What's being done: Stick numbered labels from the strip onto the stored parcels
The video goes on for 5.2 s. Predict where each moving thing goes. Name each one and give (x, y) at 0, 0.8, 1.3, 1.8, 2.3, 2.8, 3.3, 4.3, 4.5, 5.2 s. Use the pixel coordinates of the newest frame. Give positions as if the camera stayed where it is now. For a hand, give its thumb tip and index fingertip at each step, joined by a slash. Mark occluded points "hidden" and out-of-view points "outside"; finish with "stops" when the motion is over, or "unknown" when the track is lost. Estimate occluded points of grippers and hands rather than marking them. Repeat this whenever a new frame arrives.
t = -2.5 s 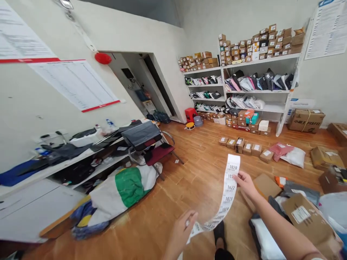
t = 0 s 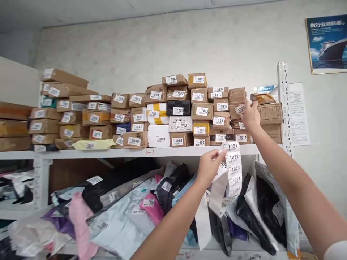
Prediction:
strip of numbered labels: (233, 177) (232, 171) (240, 155) (240, 155) (248, 172) (266, 172) (270, 173) (266, 167) (263, 167) (265, 153)
white label 1021: (232, 147) (238, 130) (230, 113) (232, 104) (233, 97) stops
white label 1022: (233, 157) (236, 141) (233, 121) (238, 122) (253, 141) (264, 144) (261, 138) hidden hidden hidden
white label 1023: (234, 170) (236, 152) (236, 129) (240, 132) (253, 151) (266, 151) (265, 146) (261, 131) (269, 115) (269, 114)
white label 1024: (235, 181) (231, 164) (236, 138) (239, 141) (251, 159) (265, 160) (267, 153) (264, 141) (268, 135) (266, 118)
white label 1008: hidden (232, 176) (240, 148) (242, 152) (250, 171) (268, 170) (271, 164) (265, 151) (266, 144) (266, 128)
white label 1009: hidden hidden (241, 159) (242, 160) (247, 178) (260, 176) (273, 174) (265, 160) (265, 153) (265, 138)
left hand: (228, 150)/(224, 163) (233, 133)/(233, 131) (234, 122)/(231, 127) (238, 129)/(232, 135) (252, 146)/(249, 150) (265, 146)/(263, 148) (263, 144)/(258, 149) (262, 131)/(255, 139) (267, 137)/(261, 142) (263, 121)/(256, 128)
right hand: (240, 114)/(243, 103) (231, 132)/(236, 130) (231, 108)/(231, 108) unknown

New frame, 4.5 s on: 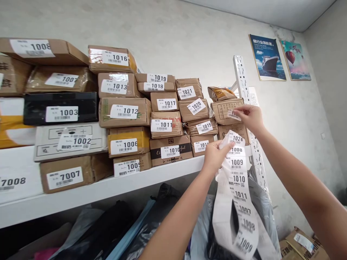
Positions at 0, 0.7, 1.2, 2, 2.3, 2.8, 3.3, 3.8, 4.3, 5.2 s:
strip of numbered labels: (237, 184) (236, 164) (235, 171) (229, 178) (235, 181) (238, 193) outside outside outside outside
small taped cardboard parcel: (221, 94) (221, 94) (221, 94) (220, 85) (239, 94) (229, 85) (219, 98) hidden hidden hidden
white label 1024: (236, 139) (231, 117) (220, 92) (223, 89) (227, 93) (233, 102) (220, 95) hidden hidden hidden
white label 1008: (236, 150) (233, 130) (230, 144) (226, 153) (235, 156) (240, 175) (251, 253) hidden hidden hidden
white label 1009: (236, 163) (234, 143) (234, 156) (227, 167) (235, 172) (240, 193) outside hidden hidden hidden
left hand: (236, 141)/(229, 149) (228, 122)/(222, 132) (216, 132)/(213, 136) (212, 138)/(210, 142) (222, 135)/(220, 137) (225, 154)/(224, 155) (237, 225)/(233, 234) outside (207, 230)/(212, 228) (200, 252)/(203, 258)
right hand: (232, 113)/(231, 114) (232, 116)/(234, 117) (222, 90)/(223, 88) (216, 95)/(224, 78) (230, 120)/(241, 102) (224, 104)/(234, 85) (245, 221)/(234, 190) (285, 250)/(285, 256) outside outside

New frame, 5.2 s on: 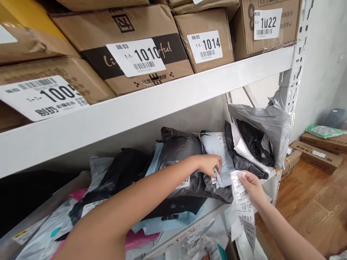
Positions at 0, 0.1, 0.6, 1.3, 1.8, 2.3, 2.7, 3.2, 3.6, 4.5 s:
strip of numbered labels: (243, 206) (232, 203) (230, 201) (231, 198) (243, 208) (236, 190) (237, 193) (251, 196) (242, 177) (248, 190)
white label 1009: hidden hidden hidden hidden (240, 184) (232, 175) (233, 170) (238, 169) stops
white label 1007: hidden hidden hidden hidden hidden hidden hidden (251, 190) (242, 170) hidden
left hand: (217, 169)/(220, 172) (220, 169)/(222, 173) (223, 176)/(221, 175) (224, 174)/(224, 167) (227, 169)/(232, 166) (232, 166)/(232, 161) (233, 166)/(232, 163) (236, 155)/(237, 152) (242, 149)/(238, 151) (239, 150)/(241, 143)
right hand: (237, 174)/(235, 178) (226, 173)/(227, 180) (227, 170)/(229, 182) (227, 175)/(231, 185) (242, 185)/(243, 190) (234, 169)/(238, 177) (234, 171)/(238, 178) (249, 173)/(246, 176) (242, 151)/(241, 157) (247, 169)/(249, 181)

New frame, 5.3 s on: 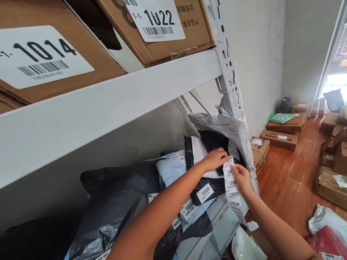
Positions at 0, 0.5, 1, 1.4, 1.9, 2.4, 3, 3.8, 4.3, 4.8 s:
strip of numbered labels: (233, 188) (232, 187) (246, 198) (268, 233) outside outside hidden hidden hidden hidden
white label 1007: hidden hidden hidden (266, 215) outside outside hidden hidden hidden outside
left hand: (229, 158)/(227, 162) (230, 160)/(228, 160) (230, 159)/(232, 161) (261, 192)/(255, 177) outside outside unknown
right hand: (230, 165)/(230, 168) (232, 164)/(236, 172) (246, 181)/(255, 192) (273, 230)/(275, 236) outside outside unknown

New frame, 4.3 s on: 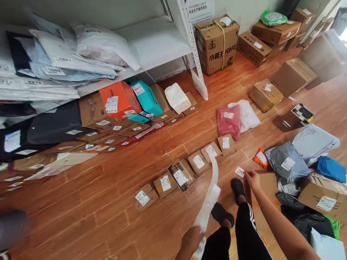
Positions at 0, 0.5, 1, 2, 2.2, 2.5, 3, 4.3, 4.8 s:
strip of numbered labels: (207, 206) (202, 201) (203, 191) (207, 192) (209, 189) (212, 183) (212, 184) (201, 191) (203, 197)
white label 1007: (240, 172) (231, 159) (228, 157) hidden hidden hidden hidden hidden hidden
white label 1009: hidden hidden hidden hidden hidden (215, 177) (213, 173) (202, 187) (205, 176)
white label 1010: hidden hidden (203, 192) (210, 185) (212, 184) (214, 181) (213, 178) (203, 191) (210, 192)
left hand: (202, 238)/(201, 243) (201, 202)/(201, 204) (207, 182)/(207, 185) (211, 185)/(210, 188) unknown
right hand: (243, 170)/(244, 174) (233, 158)/(233, 158) (229, 156)/(230, 157) (228, 154)/(232, 154) (228, 155)/(231, 155) (216, 170)/(215, 168) (214, 168)/(215, 167) (201, 187)/(202, 184) (205, 177)/(207, 176)

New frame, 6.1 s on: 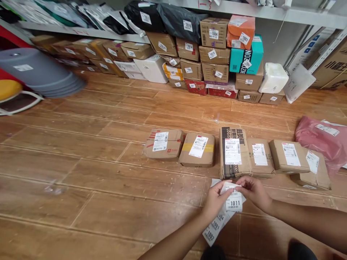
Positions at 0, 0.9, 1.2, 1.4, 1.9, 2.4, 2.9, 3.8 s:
strip of numbered labels: (227, 206) (218, 208) (199, 210) (194, 213) (192, 218) (195, 214) (198, 212) (194, 212)
white label 1010: (232, 188) (245, 170) stops
white label 1011: (234, 204) (225, 182) (196, 181) (193, 184) (205, 170) hidden hidden hidden
left hand: (233, 187)/(231, 191) (215, 179)/(221, 187) (197, 184)/(196, 185) (190, 183)/(189, 189) (193, 193)/(193, 195) (192, 185)/(194, 188) (192, 183)/(193, 183) (188, 182)/(188, 178)
right hand: (234, 188)/(236, 189) (222, 184)/(223, 181) (199, 179)/(201, 180) (195, 180)/(196, 183) (206, 168)/(208, 168) (193, 183)/(195, 180) (194, 180)/(197, 182) (189, 183)/(193, 185)

